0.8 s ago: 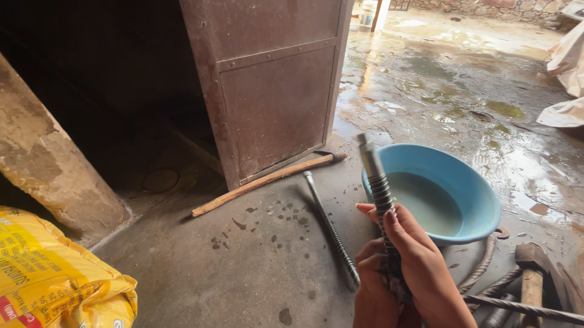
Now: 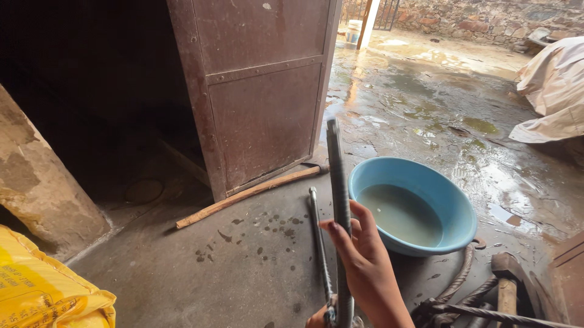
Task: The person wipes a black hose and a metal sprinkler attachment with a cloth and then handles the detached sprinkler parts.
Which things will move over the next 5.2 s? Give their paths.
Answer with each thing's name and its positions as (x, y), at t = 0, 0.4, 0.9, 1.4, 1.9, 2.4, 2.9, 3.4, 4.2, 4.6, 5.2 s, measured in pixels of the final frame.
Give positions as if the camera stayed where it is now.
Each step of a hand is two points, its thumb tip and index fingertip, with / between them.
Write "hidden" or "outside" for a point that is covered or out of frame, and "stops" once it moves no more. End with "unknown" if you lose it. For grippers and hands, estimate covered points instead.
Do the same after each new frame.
black ribbed flexible hose: (342, 228) (384, 218) (388, 214) (364, 222) (336, 218) (362, 232) (371, 229) (319, 249) (311, 240) (296, 247) (340, 235)
grey patterned cloth: (334, 315) (359, 287) (362, 277) (334, 267) (300, 235) (343, 312) (359, 306) (290, 232) (283, 249) (260, 230) (307, 246)
left hand: (341, 310)/(329, 292) (386, 301)/(374, 274) (407, 302)/(408, 273) (368, 284)/(374, 277) (313, 209)/(329, 200) (380, 287)/(363, 266) (410, 285)/(387, 242) (314, 209)/(300, 190) (305, 227)/(301, 213) (281, 211)/(291, 210) (334, 232)/(338, 243)
right hand: (335, 225)/(337, 204) (375, 222)/(381, 185) (374, 220)/(383, 191) (370, 222)/(356, 222) (336, 232)/(336, 214) (369, 227)/(356, 222) (397, 227)/(359, 218) (341, 237)/(314, 222) (319, 246)/(311, 222) (303, 285)/(299, 297) (343, 250)/(335, 273)

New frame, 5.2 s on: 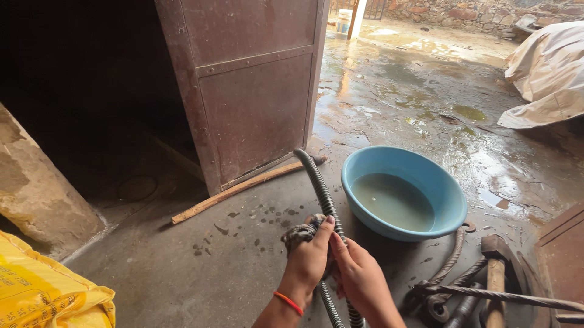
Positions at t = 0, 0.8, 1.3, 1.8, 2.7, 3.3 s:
black ribbed flexible hose: (333, 223) (310, 255) (346, 235) (341, 238) (333, 274) (341, 214)
grey patterned cloth: (301, 235) (265, 234) (303, 229) (303, 231) (308, 248) (325, 254)
left hand: (327, 220)/(332, 231) (251, 205)/(266, 211) (320, 224)/(320, 217) (302, 210)/(302, 192) (322, 229)/(320, 228) (297, 243)/(308, 223)
right hand: (337, 237)/(329, 260) (322, 286)/(335, 291) (339, 241)/(344, 249) (339, 249)/(342, 257) (333, 248)/(334, 237) (367, 239)/(359, 244)

